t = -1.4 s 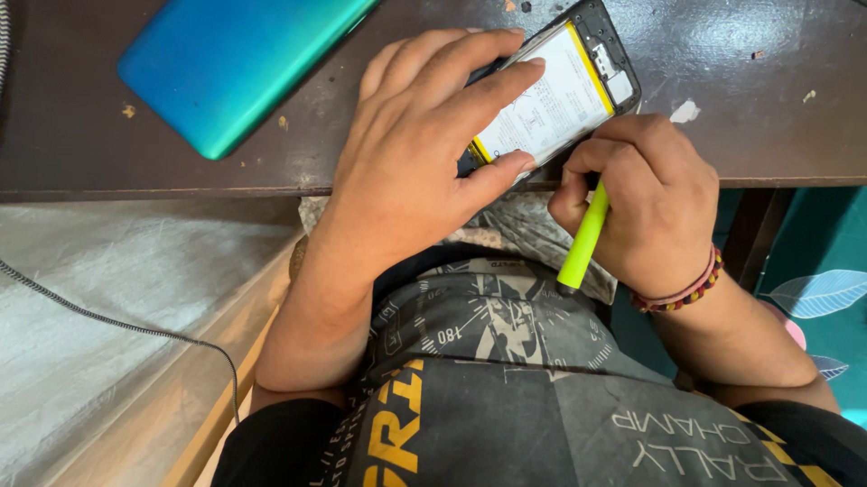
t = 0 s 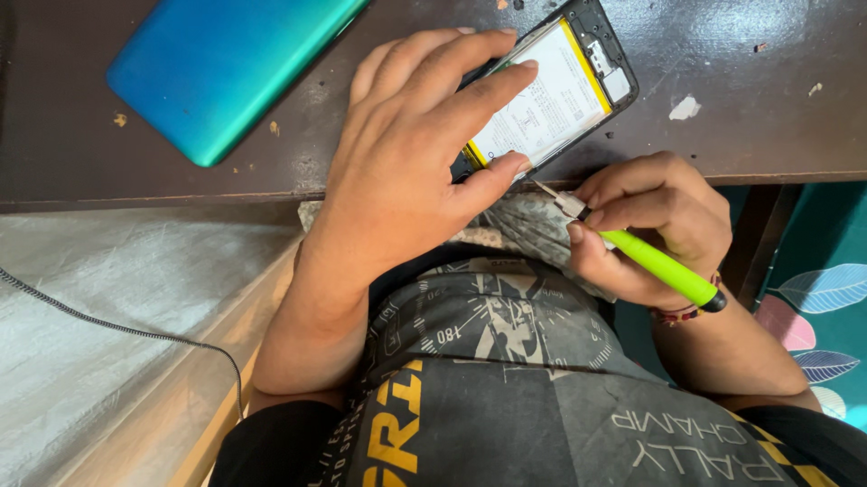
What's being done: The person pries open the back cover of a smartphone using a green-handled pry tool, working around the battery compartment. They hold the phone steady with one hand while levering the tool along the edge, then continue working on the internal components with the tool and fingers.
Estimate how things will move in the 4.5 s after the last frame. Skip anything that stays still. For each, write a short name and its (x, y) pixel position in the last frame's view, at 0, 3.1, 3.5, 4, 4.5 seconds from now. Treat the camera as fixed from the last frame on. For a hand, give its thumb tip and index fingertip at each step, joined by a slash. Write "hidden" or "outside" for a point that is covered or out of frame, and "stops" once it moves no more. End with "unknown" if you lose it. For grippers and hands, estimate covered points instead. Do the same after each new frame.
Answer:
green-handled pry tool: (639, 252) (701, 203) (689, 222) (648, 241) (639, 243)
opened black smartphone with exposed battery: (528, 106) (504, 118) (526, 139) (536, 125) (533, 120)
left hand: (517, 165)/(523, 72) (521, 52)/outside (558, 134)/outside (561, 130)/outside (562, 135)/(609, 29)
right hand: (569, 223)/(601, 215) (647, 155)/(684, 150) (611, 175)/(647, 176) (573, 209)/(608, 205) (564, 211)/(598, 204)

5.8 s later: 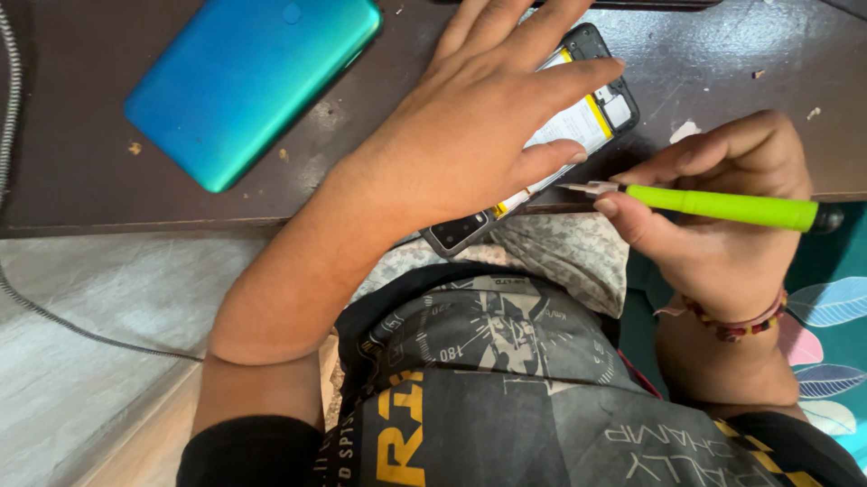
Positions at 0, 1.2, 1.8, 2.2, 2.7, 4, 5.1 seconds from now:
green-handled pry tool: (702, 203) (739, 189) (730, 204) (738, 210) (745, 202) (763, 236) (647, 251)
opened black smartphone with exposed battery: (542, 135) (538, 126) (540, 127) (540, 128) (515, 146) (632, 112) (645, 100)
left hand: (569, 155)/(612, 68) (564, 146)/(604, 63) (570, 147)/(606, 67) (571, 146)/(615, 53) (461, 188)/(459, 70) (558, 229)/(535, 83) (561, 224)/(535, 72)
right hand: (610, 201)/(688, 169) (664, 159)/(722, 162) (663, 156)/(719, 166) (669, 167)/(741, 167) (679, 167)/(737, 160) (685, 200)/(738, 184) (570, 212)/(601, 208)

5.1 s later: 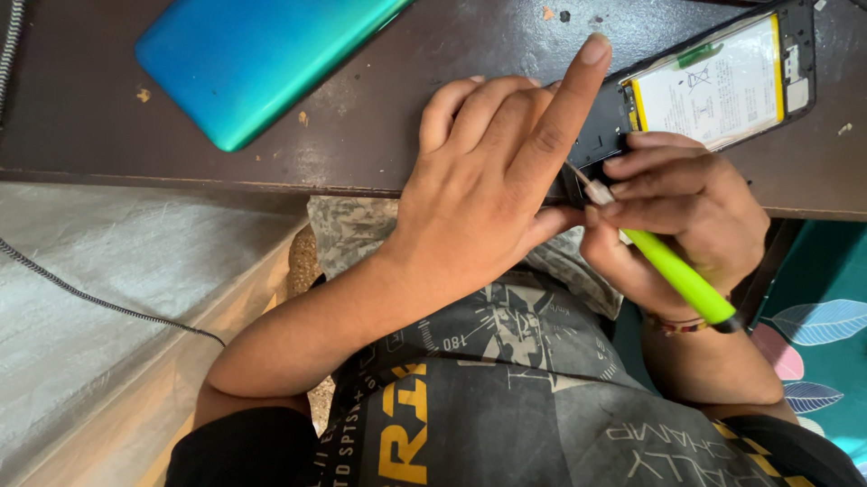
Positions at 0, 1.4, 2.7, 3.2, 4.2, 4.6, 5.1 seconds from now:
green-handled pry tool: (660, 254) (665, 249) (646, 242) (656, 246) (696, 263) (681, 258) (665, 252)
right hand: (585, 208)/(617, 207) (585, 203)/(614, 197) (578, 195)/(604, 192) (581, 198)/(611, 193) (627, 226)/(668, 223) (614, 220)/(653, 218) (589, 205)/(622, 210)

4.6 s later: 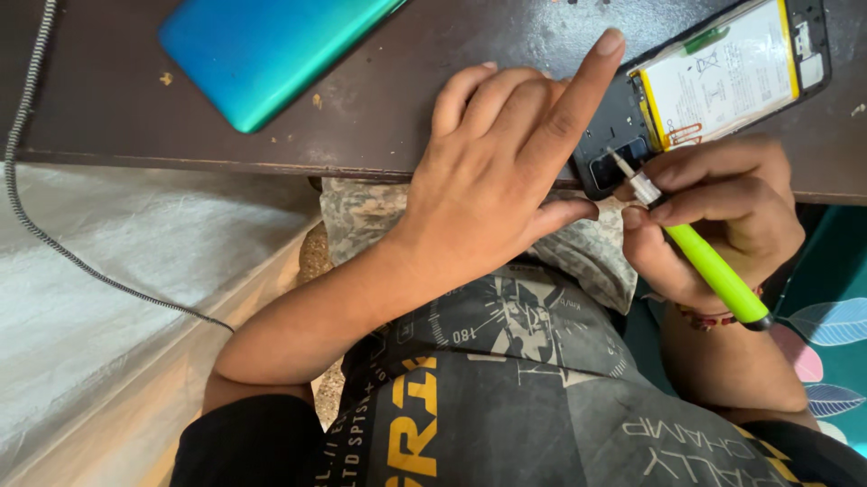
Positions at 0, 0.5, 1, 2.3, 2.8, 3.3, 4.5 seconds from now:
green-handled pry tool: (692, 245) (676, 239) (673, 224) (678, 240) (694, 241) (690, 233) (710, 227)
right hand: (624, 209)/(664, 206) (599, 194)/(632, 197) (600, 191)/(634, 187) (603, 199)/(641, 203) (607, 200)/(647, 201) (613, 197)/(652, 199) (619, 190)/(659, 190)

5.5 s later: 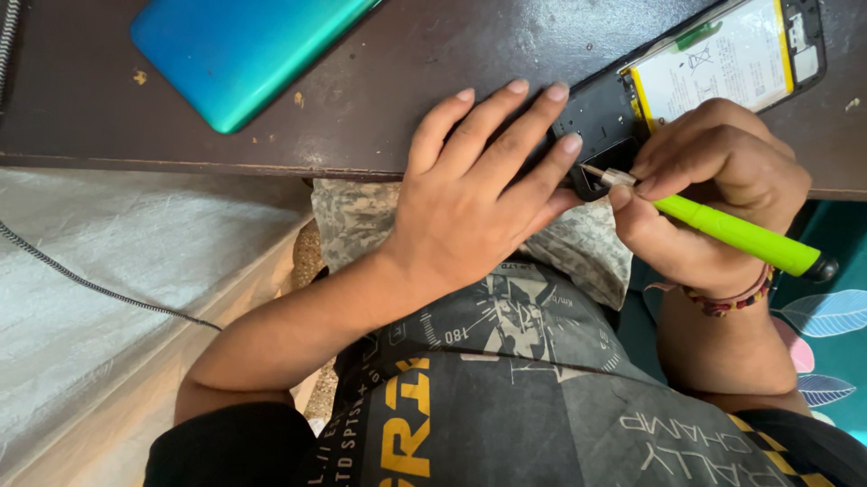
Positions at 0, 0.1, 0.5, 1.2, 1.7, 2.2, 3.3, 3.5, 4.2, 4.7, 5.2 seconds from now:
green-handled pry tool: (710, 221) (711, 221) (714, 221) (698, 212) (685, 212) (696, 226) (685, 209) (695, 207) (691, 200) (718, 197) (708, 217)
left hand: (567, 202)/(563, 140) (564, 200)/(562, 149) (566, 198)/(561, 130) (569, 196)/(552, 120) (571, 194)/(523, 175) (568, 196)/(524, 176) (568, 196)/(542, 142) (567, 196)/(544, 137) (568, 195)/(550, 125) (566, 201)/(565, 138) (567, 198)/(545, 158)
right hand: (618, 190)/(655, 184) (618, 189)/(655, 184) (620, 186)/(657, 181) (607, 180)/(646, 177) (606, 180)/(643, 177) (603, 199)/(637, 189) (602, 176)/(637, 171) (608, 178)/(641, 172) (608, 173)/(643, 173) (637, 171)/(670, 166) (618, 191)/(653, 180)

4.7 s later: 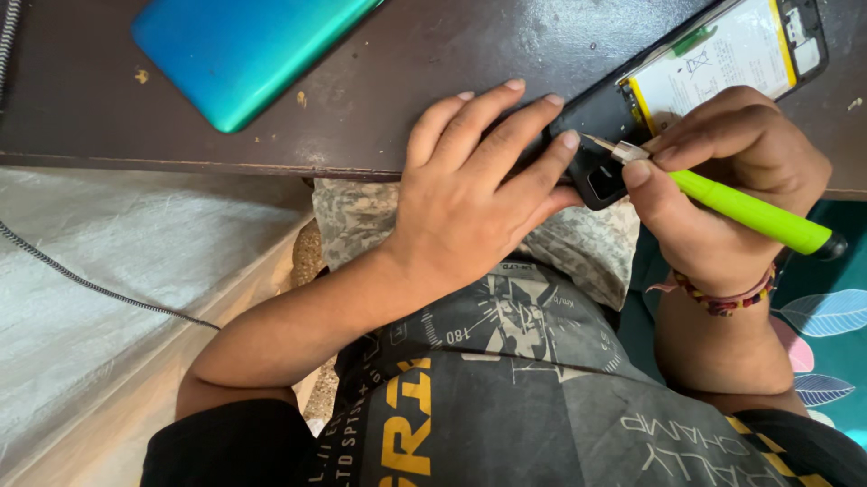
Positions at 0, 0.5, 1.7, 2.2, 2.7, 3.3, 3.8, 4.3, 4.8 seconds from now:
green-handled pry tool: (718, 196) (708, 217) (699, 208) (700, 212) (767, 238) (687, 280) (678, 268) (667, 262) (676, 255)
left hand: (567, 201)/(565, 138) (567, 198)/(546, 158) (564, 192)/(545, 142) (564, 194)/(547, 137) (561, 194)/(565, 140) (583, 212)/(558, 135) (578, 208)/(558, 129) stops
right hand: (637, 170)/(670, 165) (618, 190)/(653, 180) (614, 187)/(648, 175) (611, 189)/(647, 178) (681, 214)/(720, 210) (616, 241)/(648, 246) (604, 237)/(636, 240) (595, 235)/(623, 235) (600, 229)/(627, 227)

